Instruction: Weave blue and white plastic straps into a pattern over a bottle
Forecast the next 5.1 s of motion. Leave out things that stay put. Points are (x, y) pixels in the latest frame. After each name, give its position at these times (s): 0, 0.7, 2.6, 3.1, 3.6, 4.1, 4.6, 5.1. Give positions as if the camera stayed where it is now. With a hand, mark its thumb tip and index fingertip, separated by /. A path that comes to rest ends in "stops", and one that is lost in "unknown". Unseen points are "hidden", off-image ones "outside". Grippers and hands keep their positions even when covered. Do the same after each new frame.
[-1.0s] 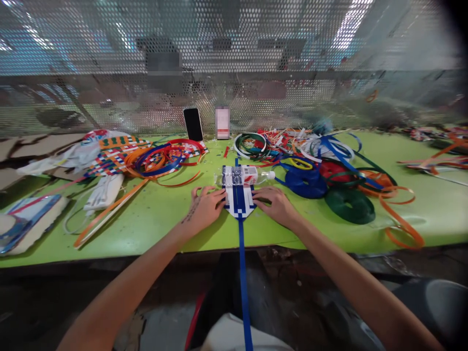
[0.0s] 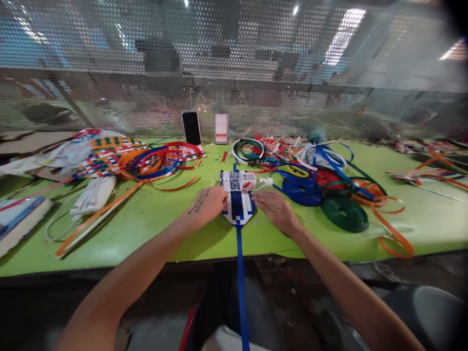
long blue plastic strap: (329, 159) (305, 147) (255, 166) (307, 158) (312, 160) (271, 163) (209, 163) (174, 155)
left hand: (226, 198)/(223, 204) (226, 185)/(224, 189) (208, 162)/(202, 167) (230, 185)/(226, 162) (225, 179)/(223, 167) (198, 161)/(199, 162) (166, 172)/(167, 169) (171, 159)/(172, 156)
right hand: (257, 202)/(250, 199) (304, 153)/(300, 148) (308, 156)/(300, 153) (327, 138)/(312, 148) (336, 154)/(367, 141) (290, 157)/(281, 154) (278, 188)/(274, 181) unknown

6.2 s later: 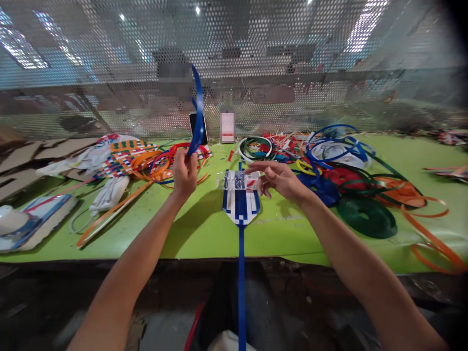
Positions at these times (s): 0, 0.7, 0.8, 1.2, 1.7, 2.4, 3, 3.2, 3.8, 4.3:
long blue plastic strap: (198, 122) (244, 167) (253, 166) (270, 175) (284, 184) (303, 190) (268, 203) (249, 185) (237, 187) (246, 178)
left hand: (196, 154)/(194, 158) (222, 164)/(224, 167) (228, 169)/(227, 169) (235, 175)/(229, 177) (246, 192)/(236, 190) (257, 199)/(255, 193) (257, 211)/(255, 202) (259, 214)/(255, 209) stops
right hand: (265, 171)/(248, 171) (271, 153)/(262, 164) (266, 158)/(259, 163) (251, 170)/(247, 174) (257, 183)/(251, 184) (266, 192)/(263, 196) (259, 197)/(263, 201) stops

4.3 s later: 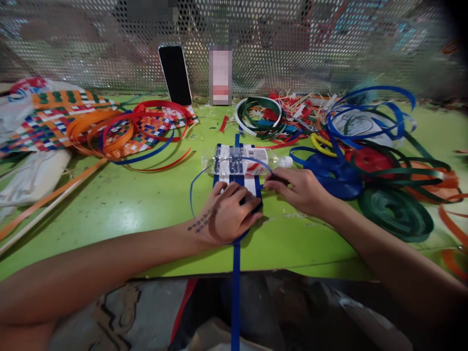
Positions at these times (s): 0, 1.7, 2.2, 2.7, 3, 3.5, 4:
long blue plastic strap: (245, 159) (269, 209) (301, 159) (343, 181) (378, 205) (356, 222) (356, 223)
right hand: (264, 184)/(268, 188) (265, 186)/(257, 183) (308, 150)/(301, 146) (333, 145)/(321, 138) (260, 189)/(264, 186) (261, 187)/(259, 187) (262, 186)/(260, 192)

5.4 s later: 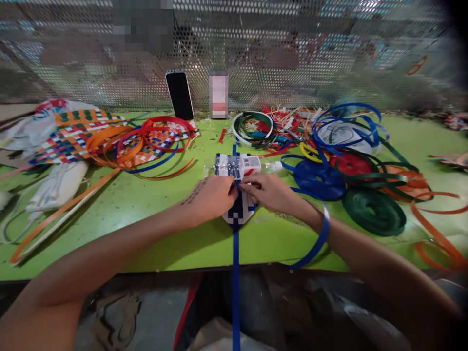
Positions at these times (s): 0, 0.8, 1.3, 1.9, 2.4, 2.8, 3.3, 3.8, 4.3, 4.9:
long blue plastic strap: (326, 219) (327, 218) (325, 213) (328, 227) (328, 229) (328, 228) (328, 223) (325, 228) (322, 228) (314, 224)
blue and white woven strap piece: (236, 191) (234, 190) (234, 179) (234, 191) stops
left hand: (234, 188)/(231, 193) (231, 211)/(237, 212) (232, 211)/(237, 214) (232, 210)/(239, 210) (236, 211)/(241, 209) (234, 211)/(241, 204) (236, 211)/(240, 205) (233, 211)/(240, 206) (234, 210)/(241, 204) (236, 211)/(243, 201)
right hand: (242, 185)/(241, 193) (235, 188)/(247, 194) (240, 190)/(246, 188) (237, 188)/(249, 190) (239, 186)/(244, 189) (246, 190)/(245, 189) (246, 189)/(248, 191) (241, 188)/(241, 190) (246, 197)/(243, 197) (243, 189)/(239, 190)

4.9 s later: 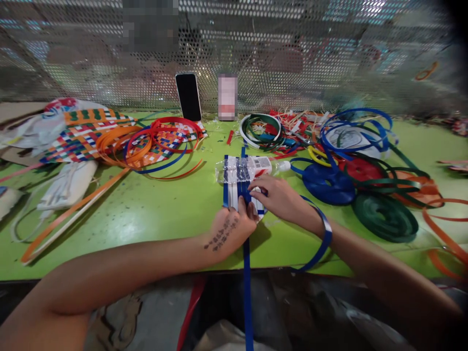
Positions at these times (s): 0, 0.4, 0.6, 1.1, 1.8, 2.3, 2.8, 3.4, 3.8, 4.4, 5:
left hand: (246, 213)/(252, 204) (245, 215)/(249, 206) (244, 217)/(248, 215) (245, 217)/(249, 217) (245, 216)/(247, 221) (245, 217)/(248, 220) stops
right hand: (253, 191)/(248, 192) (251, 197)/(247, 197) (249, 194)/(248, 195) (238, 190)/(239, 190) (242, 190)/(245, 189) (242, 191)/(240, 192) (239, 189)/(243, 187) (237, 190)/(237, 188) (239, 189)/(238, 189) (243, 190)/(246, 184) (240, 189)/(242, 187)

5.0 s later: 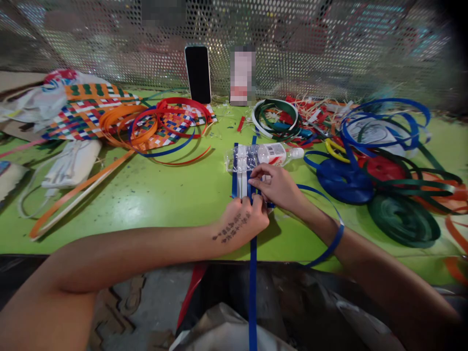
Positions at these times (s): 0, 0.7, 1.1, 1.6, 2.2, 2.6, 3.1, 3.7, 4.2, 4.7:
long blue plastic strap: (341, 225) (342, 226) (340, 226) (342, 228) (339, 231) (334, 228) (329, 226) (326, 221) (326, 217) (330, 220)
left hand: (256, 207)/(258, 210) (239, 201)/(247, 195) (236, 201)/(248, 192) (239, 200)/(246, 192) (245, 200)/(245, 193) (240, 200)/(245, 197) (242, 200)/(246, 195) (242, 201)/(246, 196) (237, 203)/(248, 192) (238, 204)/(247, 193)
right hand: (250, 180)/(252, 178) (252, 179)/(252, 176) (247, 182)/(249, 176) (251, 179)/(250, 177) (255, 179)/(250, 178) (255, 180)/(245, 176) (263, 187)/(254, 189) (265, 189)/(251, 189) (247, 181)/(244, 185) (248, 181)/(245, 183)

